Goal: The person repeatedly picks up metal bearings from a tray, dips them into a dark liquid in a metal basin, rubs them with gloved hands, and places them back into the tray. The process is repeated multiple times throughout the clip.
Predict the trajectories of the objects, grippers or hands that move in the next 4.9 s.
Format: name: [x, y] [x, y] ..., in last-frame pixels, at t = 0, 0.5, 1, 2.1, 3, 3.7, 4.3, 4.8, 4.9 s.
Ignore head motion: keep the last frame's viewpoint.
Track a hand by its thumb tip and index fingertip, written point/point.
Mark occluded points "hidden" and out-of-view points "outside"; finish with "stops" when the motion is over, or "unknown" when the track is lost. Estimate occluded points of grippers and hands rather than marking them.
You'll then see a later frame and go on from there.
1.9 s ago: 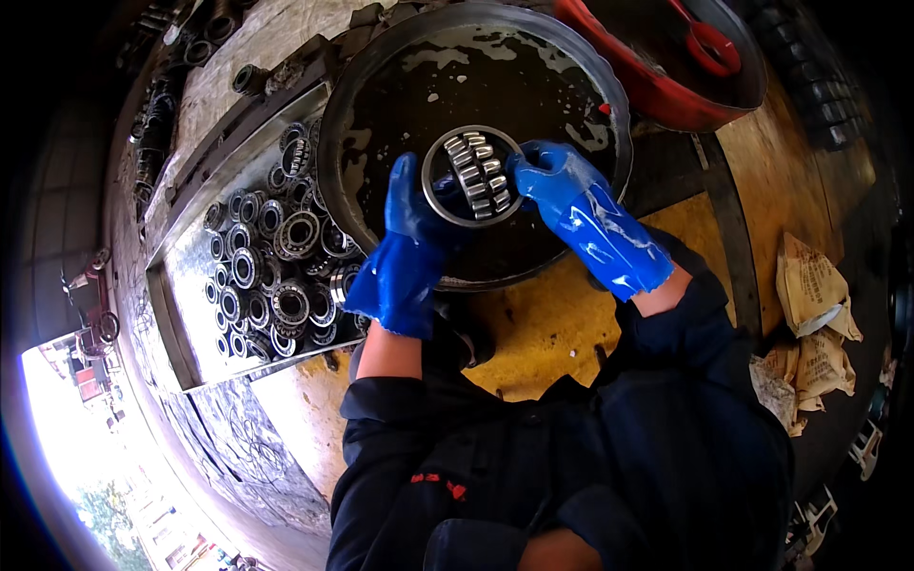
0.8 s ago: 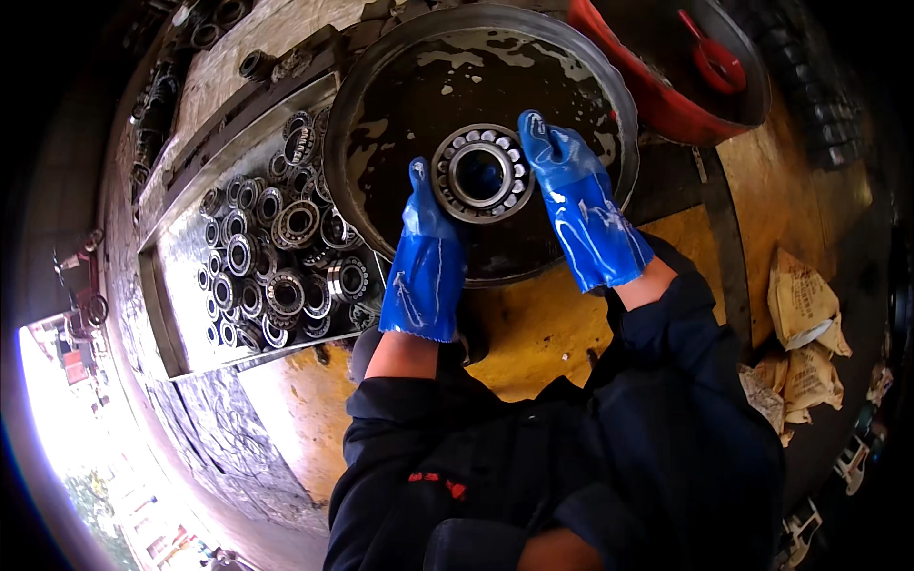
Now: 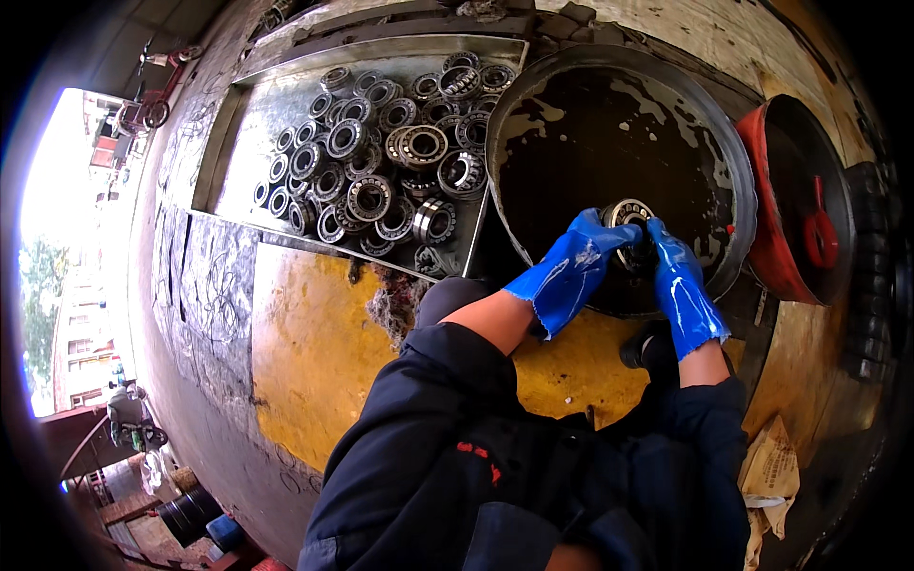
steel roller bearing: [628, 228] [445, 159] hidden hidden [425, 145] stops
steel roller bearing: hidden hidden hidden hidden [642, 221] [625, 255] [621, 252] stops
left hand: [639, 230]/[634, 222] [453, 172]/[455, 161] [444, 127]/[449, 126] [476, 108]/[496, 105] [480, 111]/[511, 99] [502, 91]/[522, 88] [502, 94]/[527, 93] [509, 95]/[533, 92] [513, 93]/[536, 93]
right hand: [655, 218]/[642, 233] [648, 206]/[639, 213] [630, 206]/[627, 209] [662, 212]/[670, 211] [636, 233]/[648, 237] [609, 272]/[629, 267] [605, 252]/[622, 255] [609, 263]/[618, 257] [609, 262]/[617, 256]

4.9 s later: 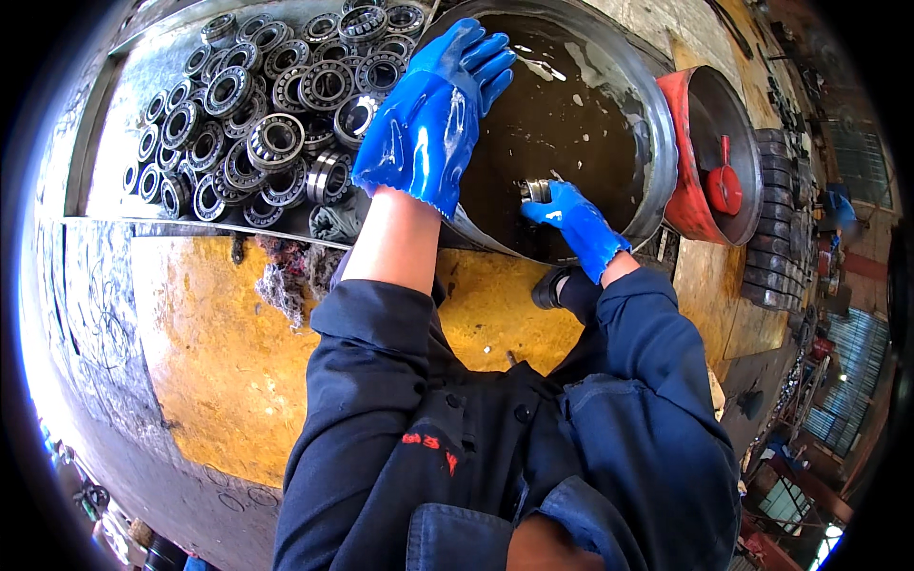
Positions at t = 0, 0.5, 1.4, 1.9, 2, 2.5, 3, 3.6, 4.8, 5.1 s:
steel roller bearing: [536, 193] [543, 203] [537, 215] [535, 205] [539, 213] [560, 220] [567, 213] [537, 201] [544, 196] [556, 197]
left hand: [467, 24]/[481, 29] [471, 26]/[486, 31] [486, 44]/[511, 42] [474, 33]/[495, 33] [468, 25]/[493, 29] [482, 22]/[515, 28] [537, 23]/[555, 45] [530, 204]/[498, 172] [525, 198]/[503, 179] [523, 199]/[502, 187]
right hand: [525, 207]/[531, 201] [534, 212]/[540, 203] [535, 224]/[549, 208] [544, 216]/[546, 204] [552, 220]/[553, 210] [563, 225]/[565, 220] [572, 224]/[573, 217] [544, 201]/[549, 196] [546, 199]/[550, 195] [551, 197]/[555, 196]

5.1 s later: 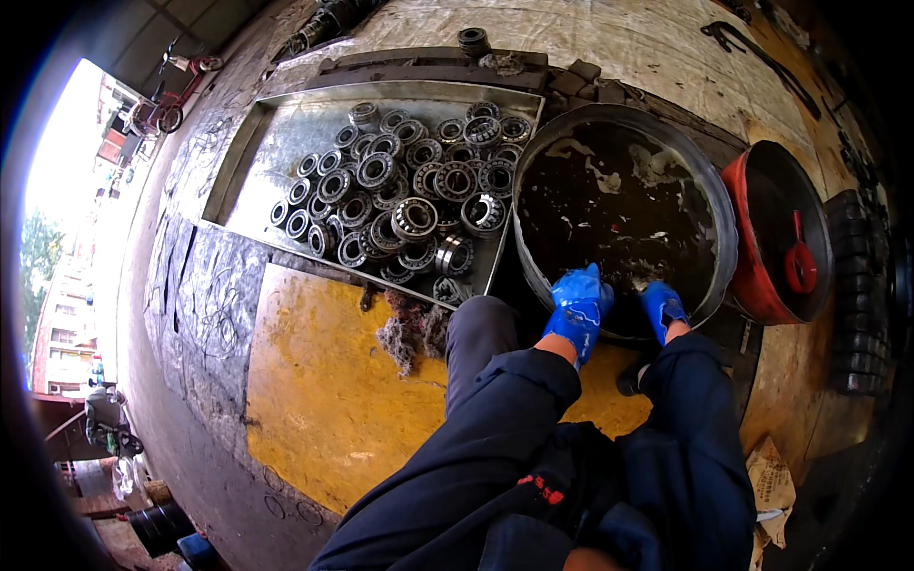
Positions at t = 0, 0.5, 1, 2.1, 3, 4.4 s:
steel roller bearing: [641, 288] [635, 291] [629, 280] [620, 277] [646, 295] [641, 288]
right hand: [636, 288]/[641, 288] [637, 286]/[641, 287] [628, 284]/[630, 278] [615, 285]/[619, 282] [640, 300]/[645, 298] [636, 292]/[641, 294]

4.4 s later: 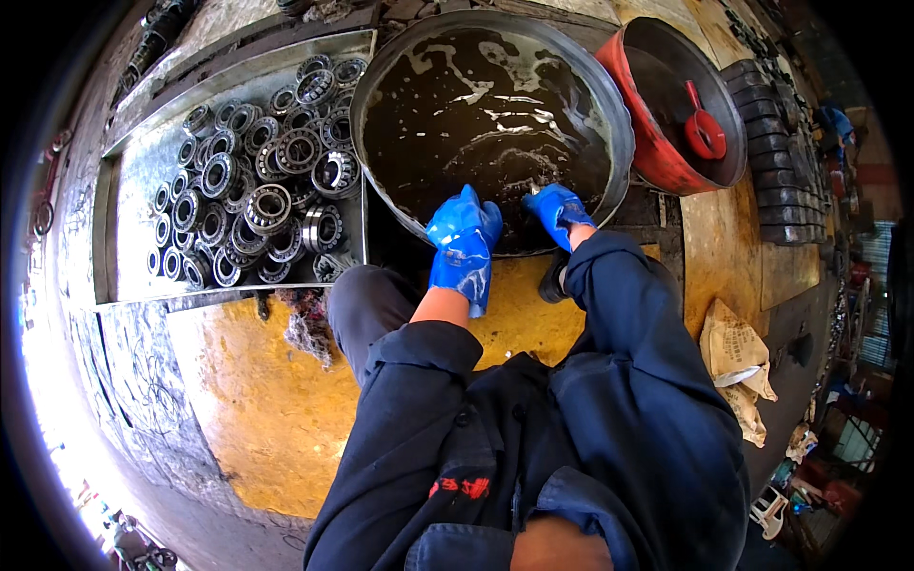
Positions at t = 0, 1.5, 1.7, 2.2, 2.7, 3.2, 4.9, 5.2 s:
steel roller bearing: [533, 193] [528, 193] [527, 200] [526, 203] [521, 202] [516, 205] [502, 192] [511, 188]
left hand: [488, 205]/[470, 201] [488, 203]/[468, 200] [495, 203]/[477, 198] [489, 205]/[470, 199] [487, 205]/[465, 197] [482, 207]/[461, 200] [479, 204]/[469, 206] [469, 203]/[460, 207]
right hand: [528, 199]/[535, 199] [525, 202]/[534, 202] [533, 213]/[533, 207] [521, 206]/[525, 204] [523, 216]/[527, 207] [511, 207]/[522, 200] stops

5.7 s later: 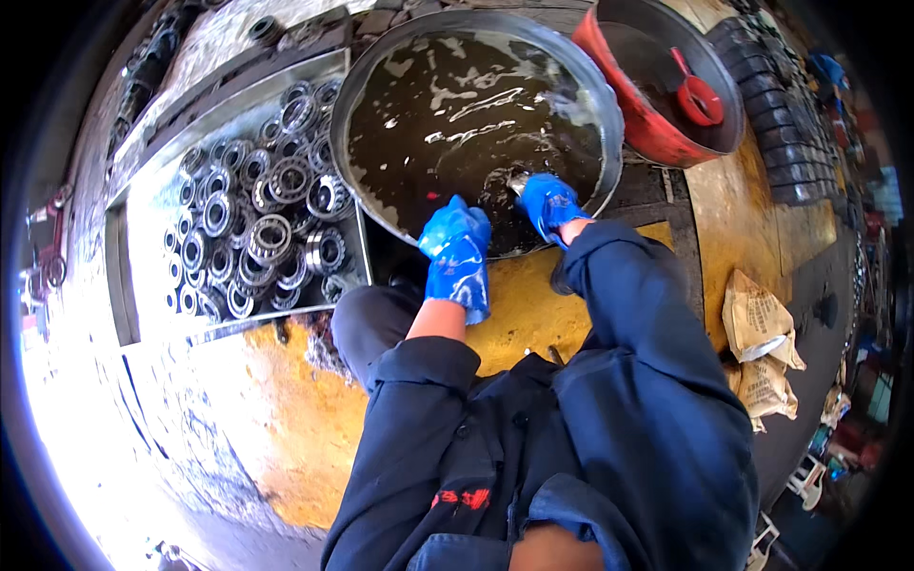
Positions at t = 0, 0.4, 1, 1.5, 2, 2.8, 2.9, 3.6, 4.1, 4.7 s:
steel roller bearing: [520, 186] [507, 187] [501, 156] [517, 132] [494, 152] [467, 133] [467, 132] [474, 151] [471, 162] [488, 173]
left hand: [468, 211]/[460, 214] [474, 207]/[461, 209] [459, 216]/[447, 216] [459, 213]/[449, 216] [479, 160]/[478, 146] [450, 149]/[442, 150] [454, 150]/[444, 150] [462, 160]/[464, 170] [457, 174]/[464, 182] [475, 184]/[481, 189]
right hand: [517, 198]/[515, 194] [529, 186]/[540, 179] [526, 153]/[523, 155] [544, 135]/[536, 123] [525, 150]/[514, 140] [521, 115]/[506, 116] [519, 117]/[505, 117] [503, 145]/[498, 158] [505, 170]/[513, 180] [504, 143]/[508, 145]

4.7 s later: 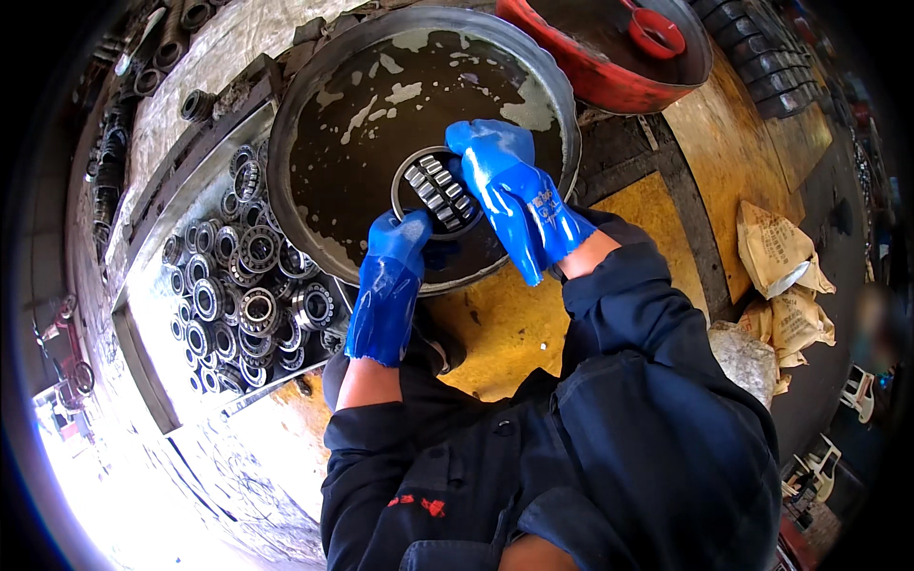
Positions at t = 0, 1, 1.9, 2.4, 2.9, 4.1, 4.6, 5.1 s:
steel roller bearing: [438, 193] [418, 185] [419, 190] [425, 182] [428, 181] [491, 127] [478, 140] [427, 189]
left hand: [424, 213]/[436, 212] [403, 213]/[418, 200] [357, 180]/[406, 157] [361, 186]/[394, 178] [371, 180]/[402, 175] [336, 169]/[378, 163] [365, 156]/[401, 159] [408, 188]/[424, 176]
right hand: [449, 154]/[454, 153] [443, 161]/[451, 157] [442, 158]/[453, 169] [458, 144]/[457, 155] [443, 133]/[442, 142] [480, 144]/[468, 161] [483, 132]/[468, 150] [436, 173]/[443, 162]

